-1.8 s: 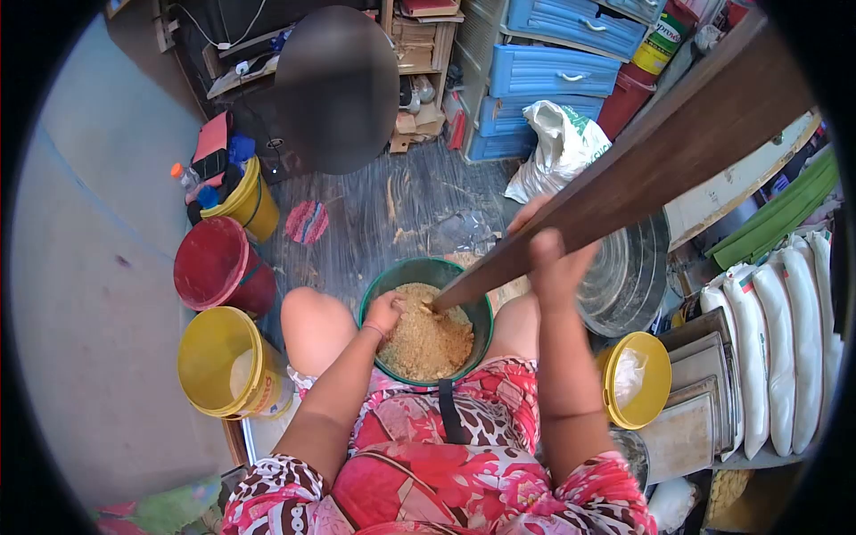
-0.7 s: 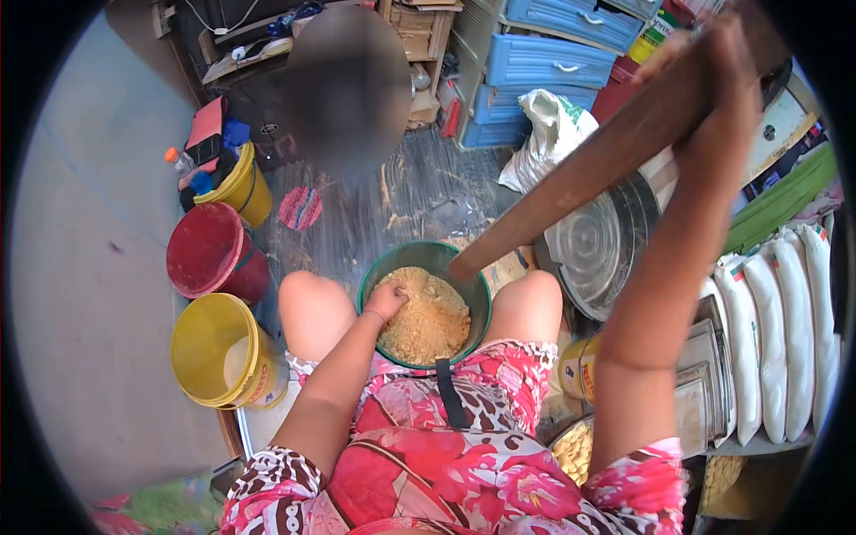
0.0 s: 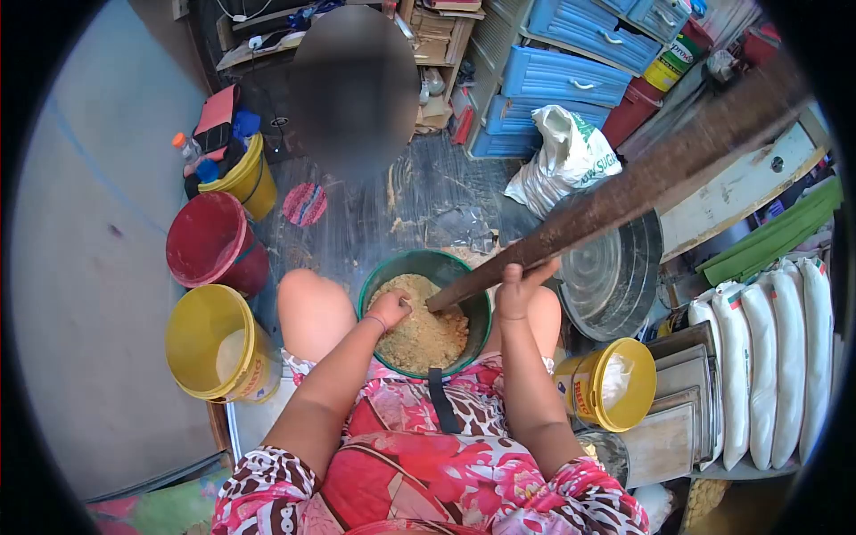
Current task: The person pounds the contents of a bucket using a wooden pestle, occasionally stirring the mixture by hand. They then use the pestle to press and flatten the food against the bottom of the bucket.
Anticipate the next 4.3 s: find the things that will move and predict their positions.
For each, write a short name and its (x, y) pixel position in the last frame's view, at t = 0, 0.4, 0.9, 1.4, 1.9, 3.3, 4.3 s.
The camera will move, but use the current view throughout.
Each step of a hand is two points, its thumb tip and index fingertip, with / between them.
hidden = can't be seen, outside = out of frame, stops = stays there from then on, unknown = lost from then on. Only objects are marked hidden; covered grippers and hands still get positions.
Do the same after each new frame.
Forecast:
long wooden pestle: (609, 205) (652, 197) (585, 173) (502, 153) (471, 153) (332, 135) (301, 136)
left hand: (409, 306)/(408, 296) (408, 305)/(407, 295) (442, 297)/(442, 260) (498, 243)/(475, 210) (481, 240)/(458, 208) (415, 222)/(396, 178) (406, 213)/(385, 178)

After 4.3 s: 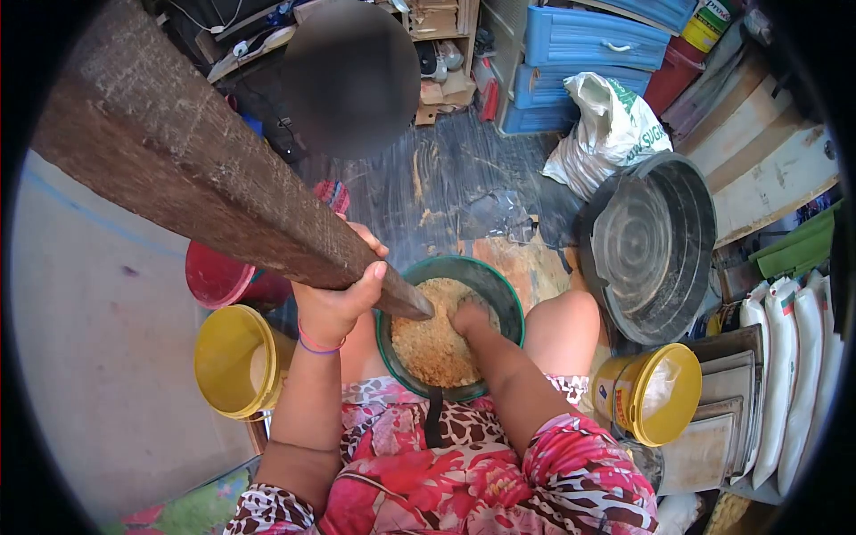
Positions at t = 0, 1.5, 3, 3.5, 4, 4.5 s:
long wooden pestle: (234, 194) (266, 202) (318, 209) (314, 198) (270, 203) (303, 198)
left hand: (383, 261)/(350, 219) (392, 257)/(359, 209) (436, 292)/(421, 273) (431, 290)/(420, 272) (419, 287)/(405, 273) (424, 280)/(409, 266)
right hand: (446, 305)/(462, 297) (444, 321)/(456, 313) (457, 341)/(469, 336) (456, 299)/(452, 286) (456, 325)/(458, 302) (458, 293)/(457, 277)

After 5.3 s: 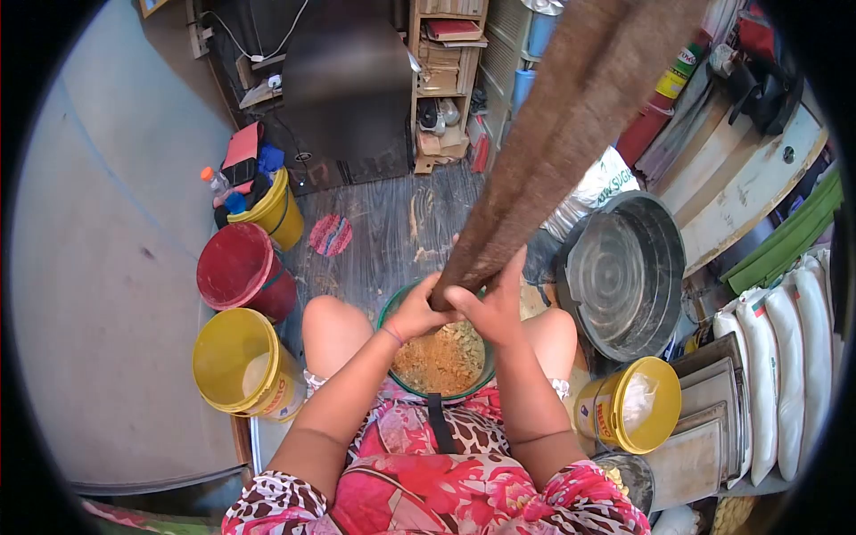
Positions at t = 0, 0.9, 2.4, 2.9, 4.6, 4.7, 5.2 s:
long wooden pestle: (542, 167) (561, 156) (596, 143) (558, 159) (608, 115) (618, 95) (571, 175)
left hand: (462, 313)/(455, 272) (476, 304)/(481, 269) (567, 251)/(560, 173) (479, 310)/(481, 273) (630, 187)/(615, 110) (660, 135)/(649, 91) (492, 327)/(494, 294)
right hand: (457, 281)/(497, 227) (476, 244)/(505, 219) (572, 98)/(626, 66) (468, 257)/(506, 234) outside outside (471, 293)/(508, 263)

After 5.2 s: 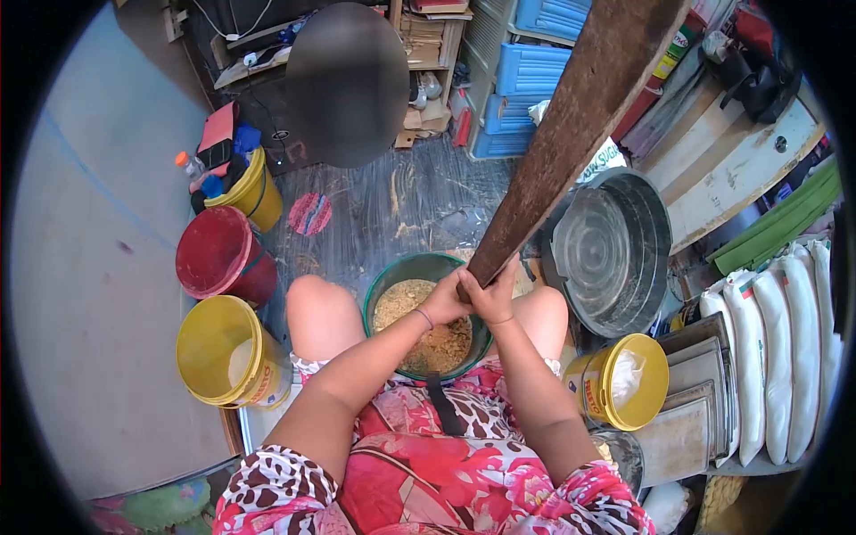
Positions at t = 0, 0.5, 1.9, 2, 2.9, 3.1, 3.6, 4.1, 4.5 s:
long wooden pestle: (562, 150) (648, 122) (561, 147) (565, 145) (544, 135) (544, 133) (615, 146) (582, 155) (634, 196)
left hand: (480, 305)/(481, 270) (683, 155)/(699, 88) (401, 306)/(398, 291) (401, 308)/(399, 293) (404, 308)/(402, 297) stops

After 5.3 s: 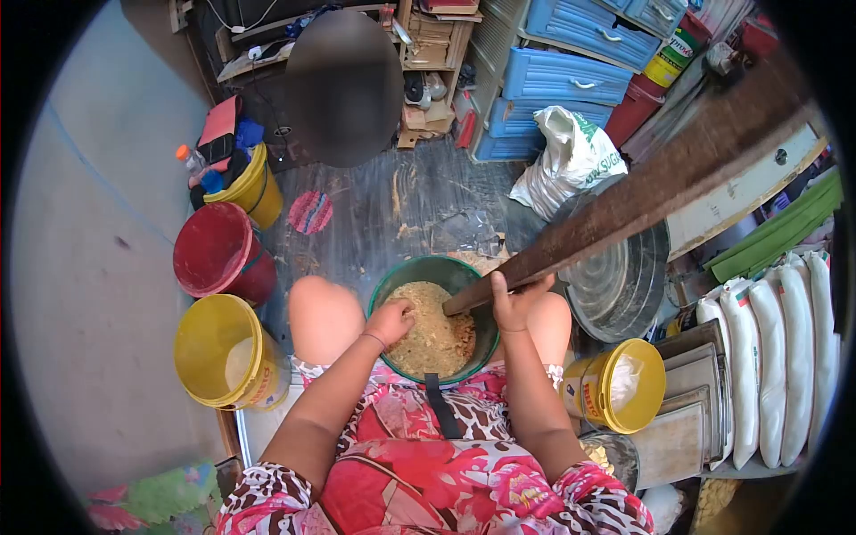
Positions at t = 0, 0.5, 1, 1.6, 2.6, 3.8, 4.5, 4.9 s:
long wooden pestle: (629, 203) (653, 162) (621, 179) (655, 147) (672, 162) (656, 170) (599, 174) (535, 157)
left hand: (413, 316)/(412, 307) (411, 316)/(410, 307) (414, 317)/(412, 308) (412, 317)/(410, 308) (412, 319)/(410, 309) (413, 317)/(411, 308) (483, 298)/(471, 253) (516, 269)/(509, 241)

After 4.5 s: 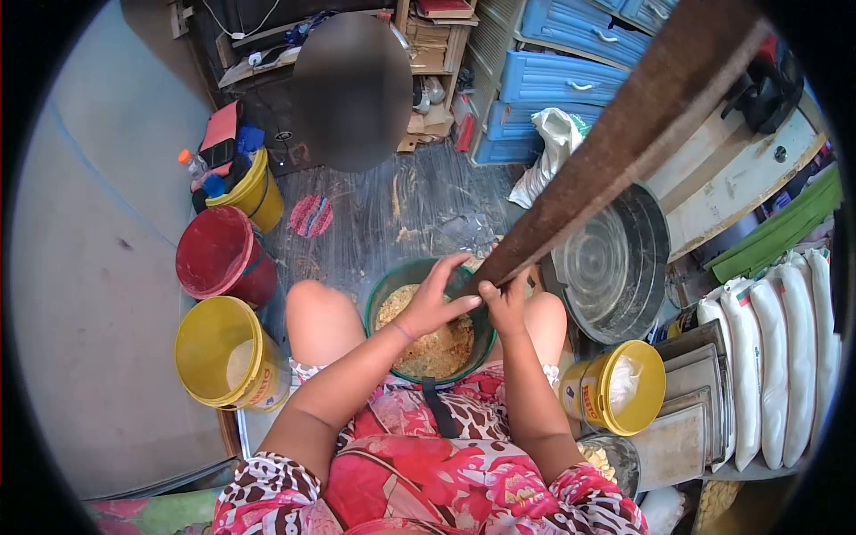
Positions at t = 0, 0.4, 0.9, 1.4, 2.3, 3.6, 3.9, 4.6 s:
long wooden pestle: (591, 174) (524, 158) (604, 194) (676, 198) (622, 188) (649, 142) (616, 191) (654, 280)
left hand: (476, 299)/(464, 255) (507, 270)/(501, 242) (498, 320)/(508, 273) (703, 228)/(699, 139) (587, 265)/(588, 204) (650, 198)/(637, 135) (463, 316)/(462, 286) (393, 293)/(397, 296)
right hand: (481, 282)/(512, 243) (488, 287)/(539, 236) (502, 269)/(547, 233) (798, 114)/(741, 76) (621, 153)/(659, 134) (737, 48)/(696, 43) (476, 273)/(491, 262) (557, 298)/(573, 270)

